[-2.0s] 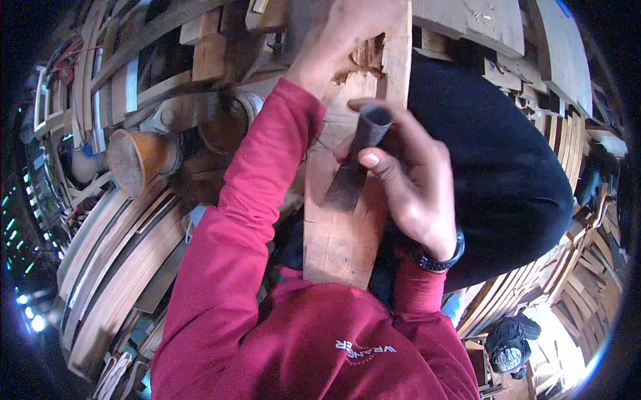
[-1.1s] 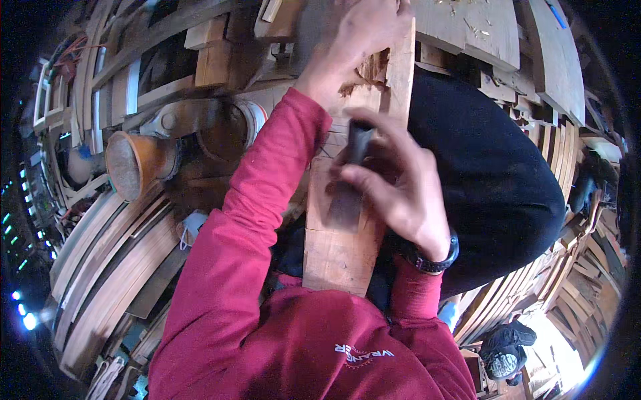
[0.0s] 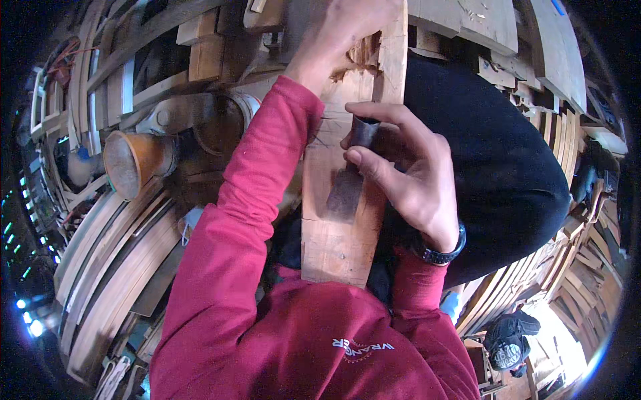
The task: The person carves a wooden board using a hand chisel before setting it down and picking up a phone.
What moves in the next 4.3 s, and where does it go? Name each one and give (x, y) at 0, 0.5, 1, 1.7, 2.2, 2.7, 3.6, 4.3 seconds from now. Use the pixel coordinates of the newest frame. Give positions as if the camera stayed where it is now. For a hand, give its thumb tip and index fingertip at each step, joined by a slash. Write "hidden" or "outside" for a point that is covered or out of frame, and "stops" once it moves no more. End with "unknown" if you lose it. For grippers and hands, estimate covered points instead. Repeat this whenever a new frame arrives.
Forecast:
dark metal socket chisel: (354, 169) (346, 203) (366, 178) (358, 168) (348, 178) (360, 149) (352, 168) (336, 180)
right hand: (353, 158)/(351, 121) (353, 183)/(347, 145) (365, 143)/(367, 118) (360, 127)/(363, 111) (345, 148)/(347, 124) (365, 123)/(361, 75) (355, 144)/(368, 131) (339, 160)/(355, 141)

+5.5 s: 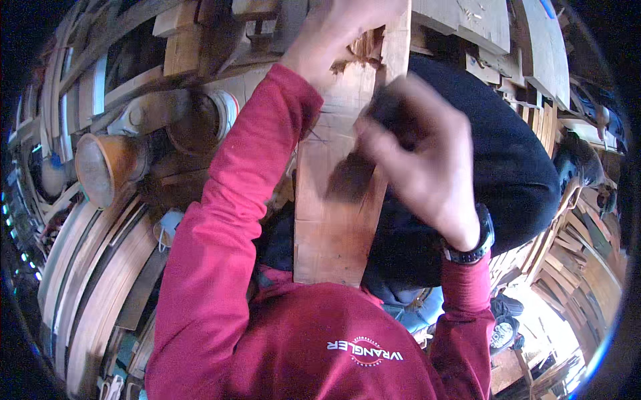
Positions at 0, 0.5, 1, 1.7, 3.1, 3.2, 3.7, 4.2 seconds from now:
dark metal socket chisel: (366, 152) (350, 180) (358, 133) (356, 155) (354, 115) (337, 161) (342, 121) (358, 114)
right hand: (365, 128)/(376, 118) (352, 149)/(353, 125) (365, 95)/(382, 82) (356, 136)/(369, 117) (355, 79)/(365, 54) (331, 120)/(334, 92) (333, 79)/(348, 57) (353, 69)/(365, 54)

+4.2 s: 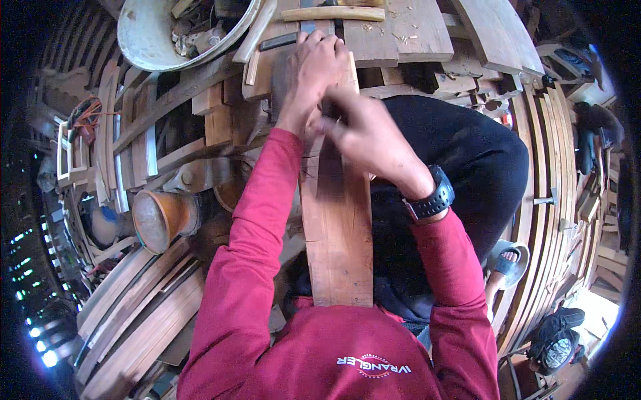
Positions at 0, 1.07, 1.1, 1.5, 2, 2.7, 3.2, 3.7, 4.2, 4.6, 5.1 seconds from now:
dark metal socket chisel: (330, 151) (328, 190) (328, 191) (334, 157) (334, 164) (322, 201) (333, 150) (330, 165) (332, 134) (325, 152) (325, 171)
left hand: (340, 42)/(334, 44) (342, 42)/(336, 46) (341, 42)/(336, 46) (342, 43)/(337, 48) (343, 40)/(337, 46) (342, 51)/(325, 55) (337, 42)/(331, 43) (343, 45)/(336, 48) (333, 42)/(326, 44) stops
right hand: (315, 121)/(325, 108) (324, 162)/(319, 141) (322, 174)/(315, 154) (332, 148)/(337, 134) (339, 159)/(340, 144) (324, 187)/(315, 168) (321, 122)/(328, 100) (317, 149)/(309, 109) (322, 110)/(324, 86) (315, 141)/(324, 114) (321, 158)/(323, 130)

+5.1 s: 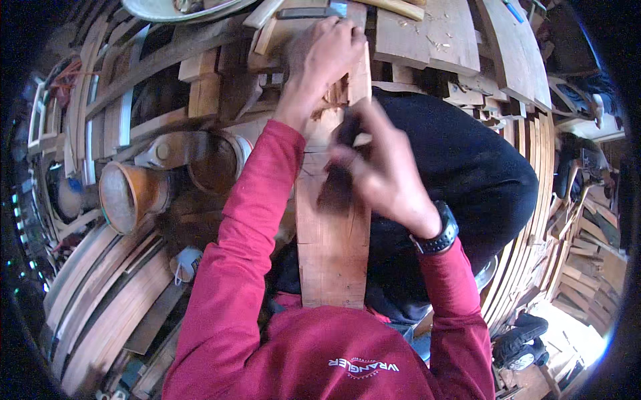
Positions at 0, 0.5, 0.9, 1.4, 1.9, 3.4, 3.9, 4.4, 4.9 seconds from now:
dark metal socket chisel: (340, 166) (331, 182) (333, 195) (344, 160) (329, 185) (332, 172) (332, 175) (340, 169) (345, 160)
right hand: (336, 150)/(346, 120) (327, 162)/(337, 130) (327, 172)/(333, 139) (341, 143)/(353, 114) (327, 167)/(333, 138) (335, 167)/(337, 147) (333, 179)/(341, 160) (340, 161)/(350, 137) (346, 149)/(348, 127)

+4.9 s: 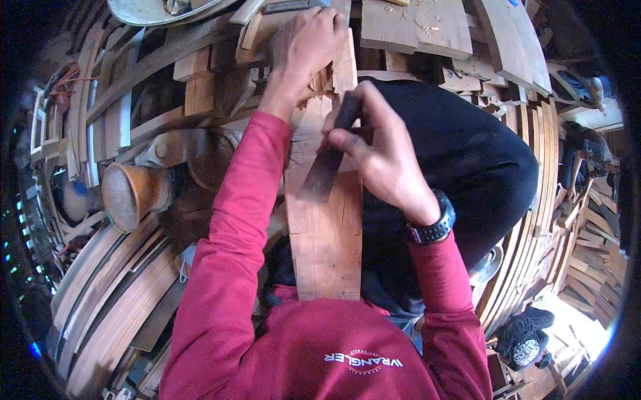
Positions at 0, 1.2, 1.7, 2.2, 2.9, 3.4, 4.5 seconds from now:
dark metal socket chisel: (332, 149) (326, 147) (316, 173) (317, 162) (318, 169) (332, 148) (355, 146)
right hand: (333, 138)/(334, 116) (324, 130)/(335, 105) (310, 157)/(313, 135) (316, 146)/(319, 124) (312, 151)/(317, 120) (330, 129)/(338, 107) (354, 125)/(361, 93)

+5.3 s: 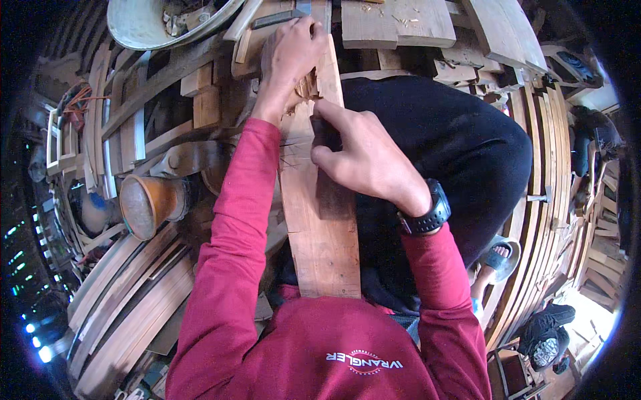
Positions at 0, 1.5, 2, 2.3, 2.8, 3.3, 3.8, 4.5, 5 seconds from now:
dark metal socket chisel: (330, 172) (310, 162) (322, 146) (321, 149) (313, 162) (314, 156) (320, 152) (317, 156) (323, 143)
right hand: (321, 146)/(319, 116) (309, 145)/(315, 124) (326, 127)/(330, 111) (324, 131)/(326, 118) (315, 143)/(315, 125) (318, 136)/(320, 119) (319, 134)/(322, 117) (318, 136)/(320, 121) (326, 120)/(329, 105)

